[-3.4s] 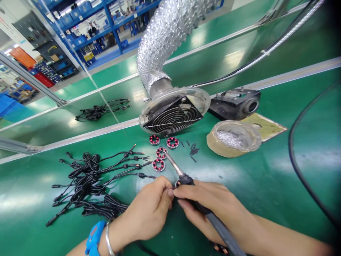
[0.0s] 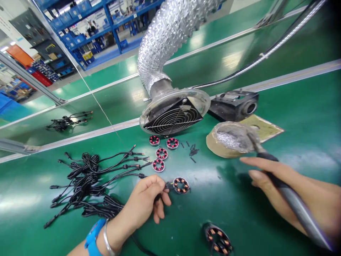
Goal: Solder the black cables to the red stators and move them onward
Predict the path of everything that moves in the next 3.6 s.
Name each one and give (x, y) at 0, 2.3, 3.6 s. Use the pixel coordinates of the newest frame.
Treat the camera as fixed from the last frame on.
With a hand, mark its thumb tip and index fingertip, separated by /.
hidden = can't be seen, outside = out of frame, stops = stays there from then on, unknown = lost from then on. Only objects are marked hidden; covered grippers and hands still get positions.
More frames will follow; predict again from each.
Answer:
soldering iron: (283, 188) (148, 172) (119, 148)
red ring stator: (181, 186) (129, 176) (88, 105)
bundled black cable: (108, 208) (9, 204) (42, 118)
thin solder wire: (93, 95) (93, 95) (11, 116)
left hand: (169, 180)/(165, 191) (44, 197)/(48, 188) (41, 171)/(56, 174)
right hand: (244, 175)/(241, 161) (136, 174)/(128, 164) (112, 138)/(105, 133)

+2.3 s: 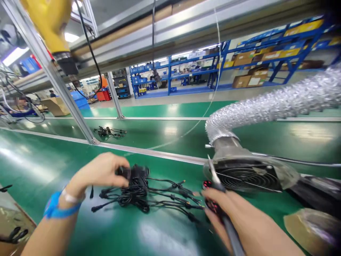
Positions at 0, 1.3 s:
soldering iron: (225, 212) (189, 174)
red ring stator: (212, 205) (177, 132)
bundled black cable: (124, 173) (145, 128)
thin solder wire: (205, 114) (137, 121)
left hand: (126, 180)/(127, 174) (119, 159)/(121, 166)
right hand: (208, 206)/(198, 193) (185, 163)/(179, 156)

